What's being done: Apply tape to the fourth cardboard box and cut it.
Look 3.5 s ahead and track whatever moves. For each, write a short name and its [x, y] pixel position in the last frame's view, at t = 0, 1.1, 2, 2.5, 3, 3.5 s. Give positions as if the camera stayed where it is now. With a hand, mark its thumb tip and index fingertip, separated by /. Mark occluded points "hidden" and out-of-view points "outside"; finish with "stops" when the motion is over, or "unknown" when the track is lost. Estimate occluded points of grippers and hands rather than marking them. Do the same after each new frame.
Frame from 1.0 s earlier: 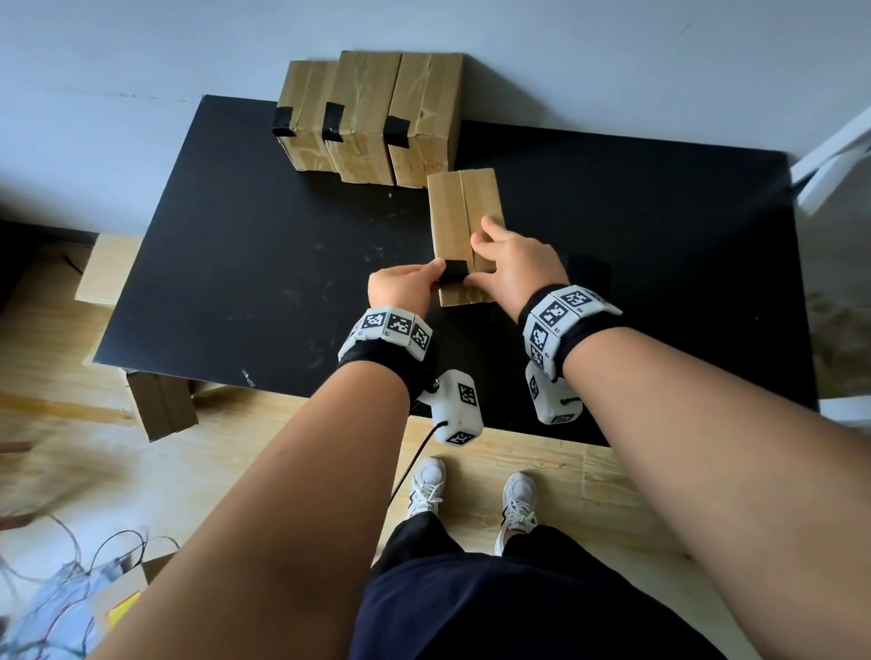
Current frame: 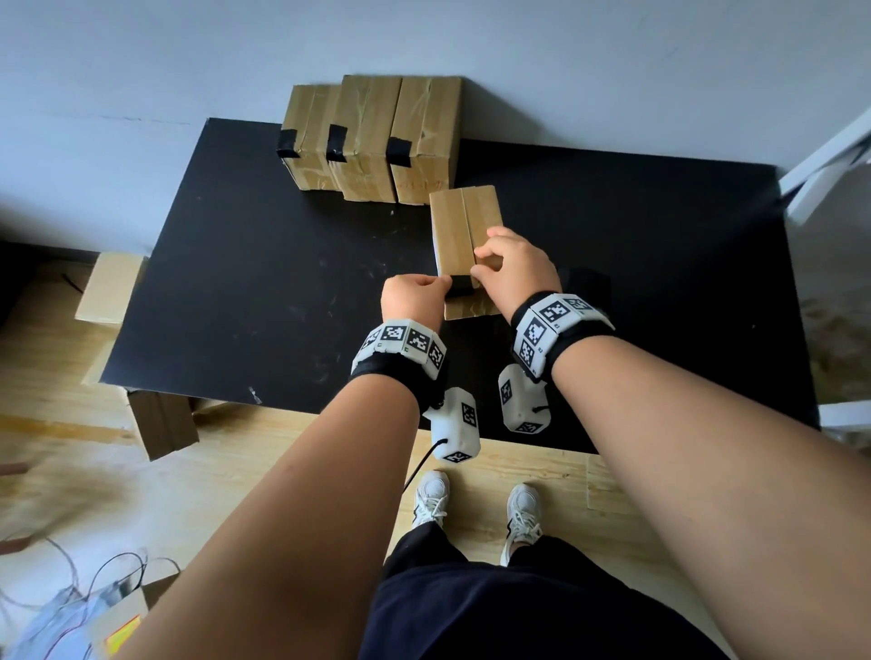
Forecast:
small cardboard box with black tape: [467, 249] [500, 154] [497, 145] stops
roll of black tape: [588, 287] hidden [563, 292] [596, 248] [655, 258] [653, 267]
left hand: [446, 273]/[450, 282] [462, 181]/[467, 167] [475, 227]/[486, 207] [515, 247]/[523, 228] [559, 279]/[562, 254] [525, 295]/[530, 268]
right hand: [477, 266]/[479, 253] [513, 179]/[526, 171] [560, 245]/[562, 249] [606, 256]/[601, 241] [643, 282]/[642, 271] [599, 367]/[615, 335]

